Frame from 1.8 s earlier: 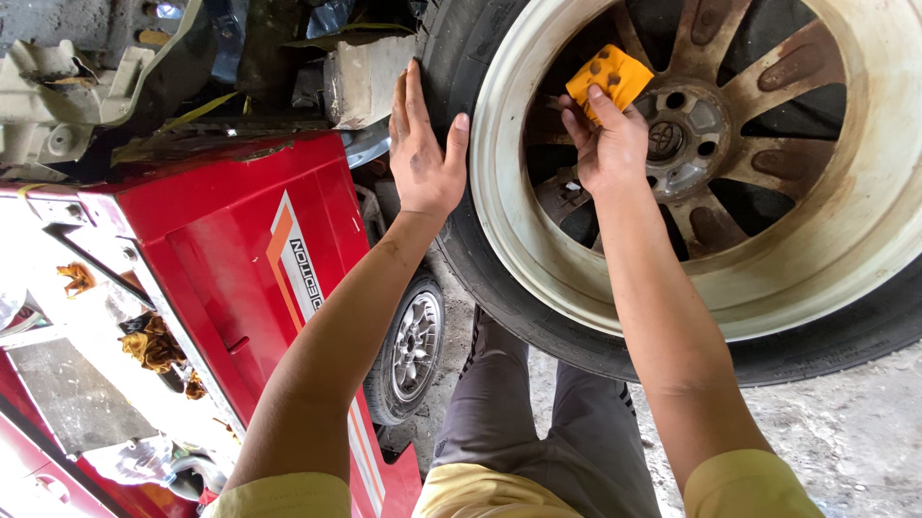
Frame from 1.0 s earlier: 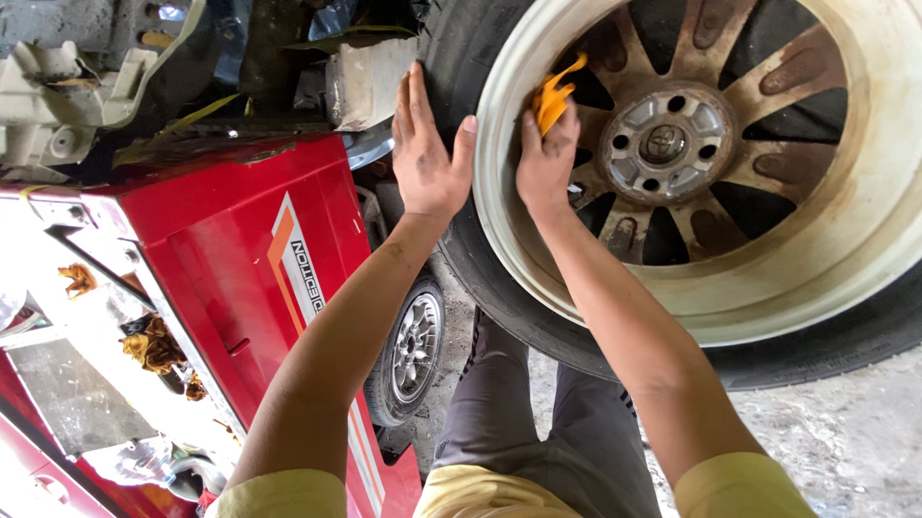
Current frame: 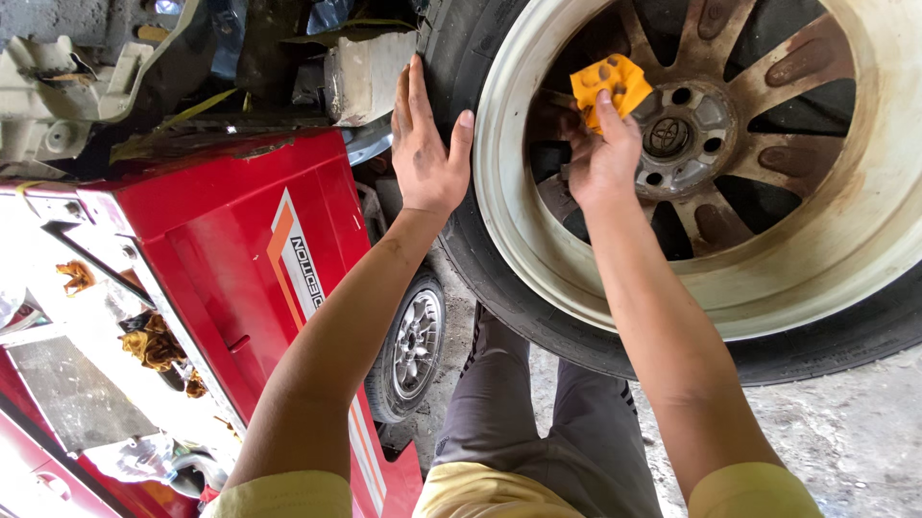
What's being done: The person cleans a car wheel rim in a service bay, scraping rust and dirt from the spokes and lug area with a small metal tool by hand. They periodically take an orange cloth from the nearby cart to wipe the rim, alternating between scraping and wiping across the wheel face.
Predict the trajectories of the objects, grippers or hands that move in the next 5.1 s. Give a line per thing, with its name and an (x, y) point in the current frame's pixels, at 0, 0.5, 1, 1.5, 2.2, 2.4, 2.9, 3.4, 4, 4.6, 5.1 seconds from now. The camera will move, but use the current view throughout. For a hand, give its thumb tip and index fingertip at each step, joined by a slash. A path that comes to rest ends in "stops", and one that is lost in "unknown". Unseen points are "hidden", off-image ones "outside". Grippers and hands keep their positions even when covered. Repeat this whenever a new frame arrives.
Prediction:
stained orange cloth: (611, 86) (608, 82) (549, 74) (547, 85) (609, 56) (573, 55) (601, 63) (557, 98) (817, 255) (674, 363) (366, 359)
left hand: (469, 112)/(410, 61) (470, 111)/(410, 61) (472, 112)/(409, 60) (471, 111)/(410, 59) (469, 112)/(410, 60) (470, 112)/(410, 61) (467, 112)/(407, 61) (472, 100)/(410, 41) (412, 199)/(420, 161) (277, 409)/(309, 343) (163, 441)/(187, 381)
right hand: (605, 88)/(600, 75) (588, 96)/(594, 72) (534, 116)/(537, 70) (542, 105)/(551, 63) (584, 74)/(601, 34) (551, 87)/(557, 53) (585, 74)/(581, 58) (560, 100)/(546, 82) (795, 266)/(788, 245) (761, 366)/(664, 304) (379, 347)/(357, 328)

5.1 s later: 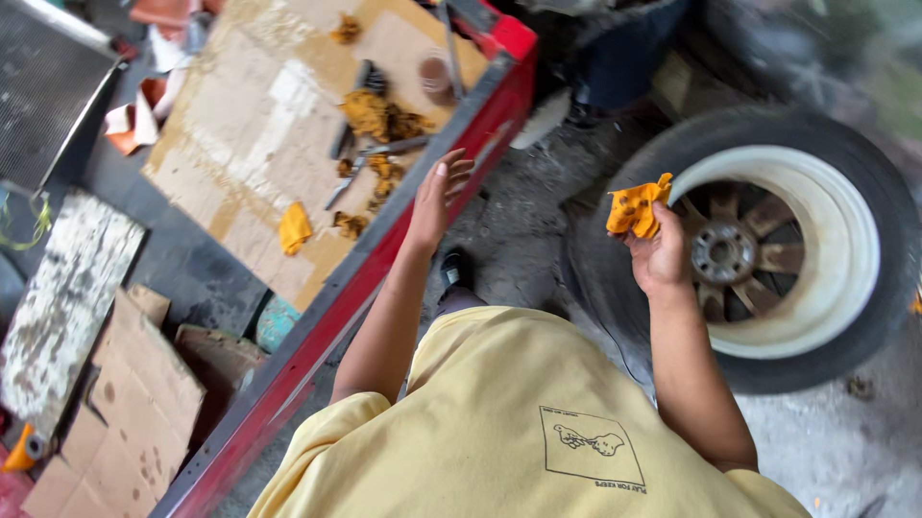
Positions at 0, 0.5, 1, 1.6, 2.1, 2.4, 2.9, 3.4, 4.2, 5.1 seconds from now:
stained orange cloth: (637, 209) (457, 159) (368, 164) stops
small metal tool with brown handle: (399, 145) (399, 145) (399, 145) (406, 149) (402, 135) (434, 128) (478, 77) (450, 64) (499, 80) (643, 198)
left hand: (442, 162)/(464, 148) (317, 175)/(331, 158) (284, 204)/(297, 190) (286, 190)/(302, 178) (282, 189)/(298, 177) (289, 175)/(307, 164) (307, 170)/(326, 161) (306, 171)/(324, 161) (311, 169)/(330, 156) (430, 144)/(451, 135)
right hand: (662, 205)/(636, 194) (458, 164)/(454, 159) (413, 147)/(407, 136) (429, 149)/(422, 129) (422, 138)/(426, 121) (457, 114)/(463, 109) (500, 84)/(504, 74) (455, 67)/(460, 56) (527, 82)/(532, 77) (665, 226)/(662, 223)

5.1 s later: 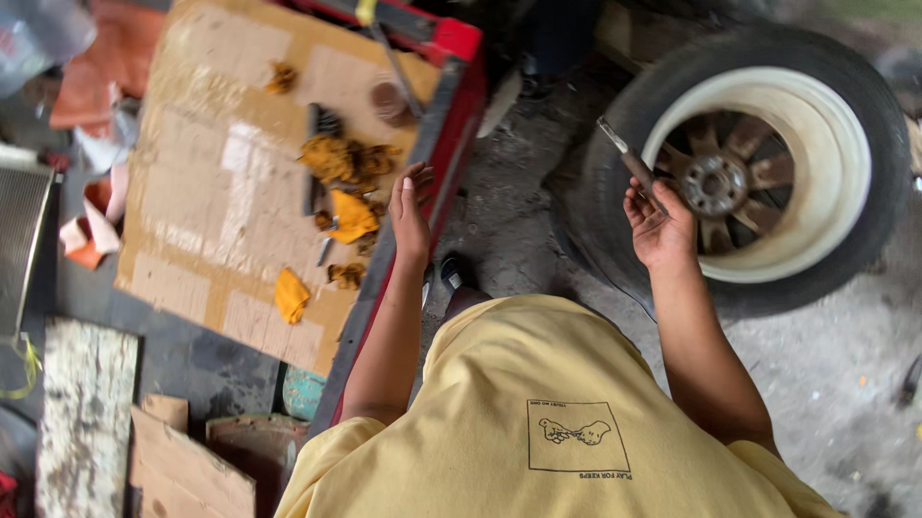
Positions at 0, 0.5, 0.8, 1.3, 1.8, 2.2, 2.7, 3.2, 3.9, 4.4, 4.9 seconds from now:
small metal tool with brown handle: (631, 161) (744, 258) (755, 234) (684, 153) (661, 158) (643, 170) (645, 168) (641, 172) (643, 170) (651, 160) (649, 161)
left hand: (406, 174)/(423, 157) (560, 208)/(554, 191) (612, 172)/(598, 158) (661, 102)/(627, 69) (635, 113)/(604, 87) stops
right hand: (661, 182)/(656, 180) (751, 279)/(746, 261) (759, 250)/(742, 248) (689, 150)/(684, 155) (671, 164)/(658, 171) (652, 176)/(643, 182) (655, 177)/(641, 183) (650, 175)/(635, 183) (650, 177)/(635, 186) (655, 172)/(644, 179) (655, 170)/(644, 176)

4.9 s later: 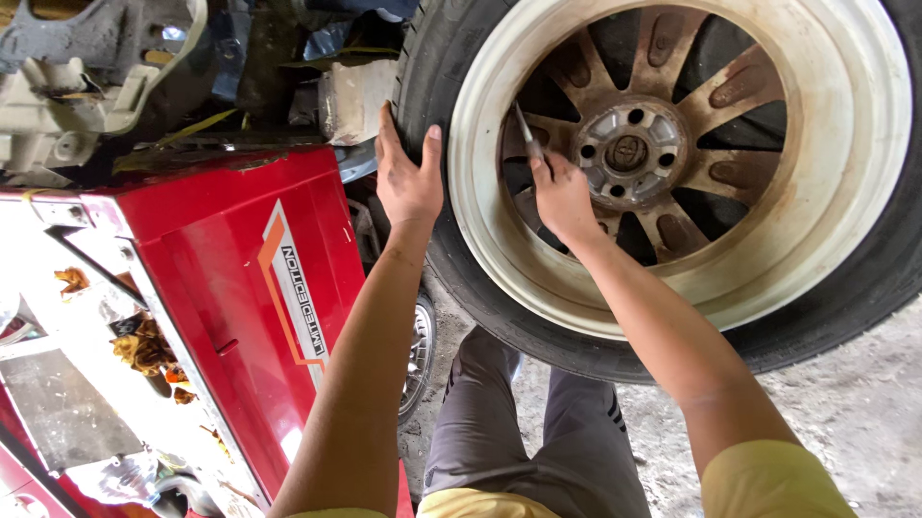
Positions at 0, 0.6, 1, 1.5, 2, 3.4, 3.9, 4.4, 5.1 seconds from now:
small metal tool with brown handle: (530, 141) (539, 123) (537, 127) (535, 128) (535, 127) (518, 158) stops
left hand: (435, 128)/(381, 105) (435, 126)/(381, 101) (437, 126)/(383, 104) (436, 126)/(383, 101) (435, 122)/(381, 97) (439, 148)/(382, 112) stops
right hand: (537, 158)/(536, 160) (540, 155)/(541, 138) (540, 163)/(553, 139) (539, 165)/(553, 136) (543, 159)/(555, 125) (523, 177)/(528, 159) (526, 173)/(533, 153) (528, 175)/(536, 158) (527, 174)/(524, 157)

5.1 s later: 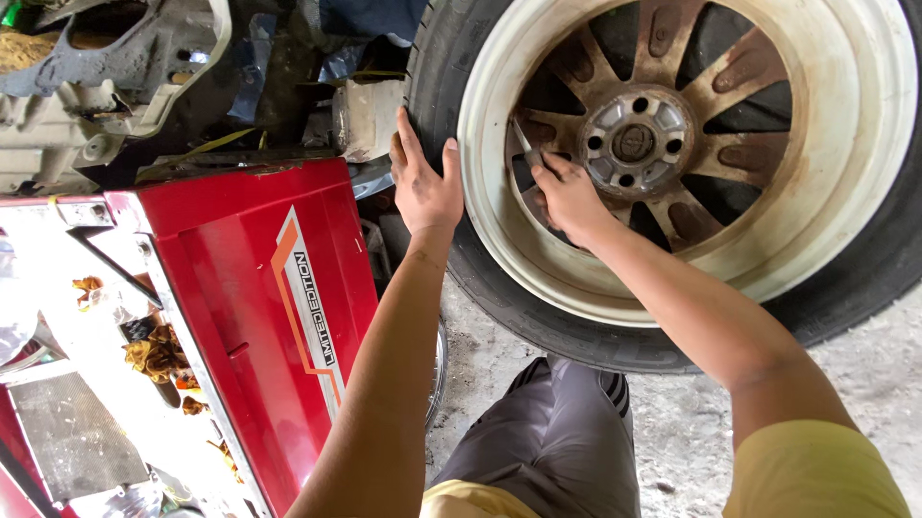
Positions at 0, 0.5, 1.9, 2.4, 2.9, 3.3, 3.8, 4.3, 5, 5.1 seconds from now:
small metal tool with brown handle: (527, 150) (534, 141) (532, 142) (530, 150) (529, 149) (529, 154) (539, 130) (535, 140) (533, 143) (531, 149)
right hand: (536, 168)/(532, 156) (538, 160)/(538, 144) (537, 166)/(548, 145) (536, 172)/(545, 148) (534, 168)/(544, 147) (533, 169)/(544, 146) (542, 156)/(552, 128) (542, 167)/(552, 137) (542, 172)/(551, 140) (542, 176)/(549, 144)

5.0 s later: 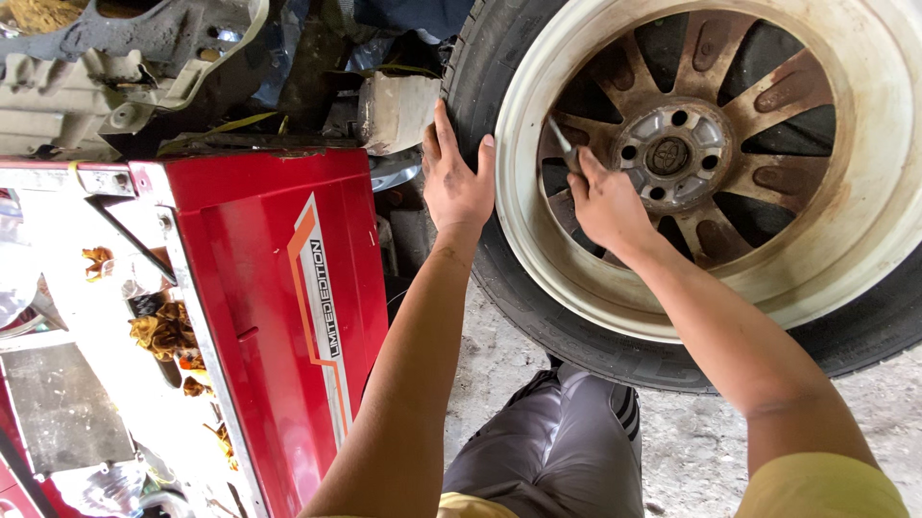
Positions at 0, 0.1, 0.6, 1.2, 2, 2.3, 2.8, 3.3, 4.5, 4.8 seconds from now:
right hand: (573, 177)/(584, 147) (572, 182)/(581, 151) (575, 174)/(584, 145) (568, 169)/(578, 139) (570, 166)/(577, 152) (570, 172)/(566, 162) (570, 169)/(567, 158) (566, 176)/(558, 167) (562, 184)/(566, 164) (569, 185)/(573, 173)

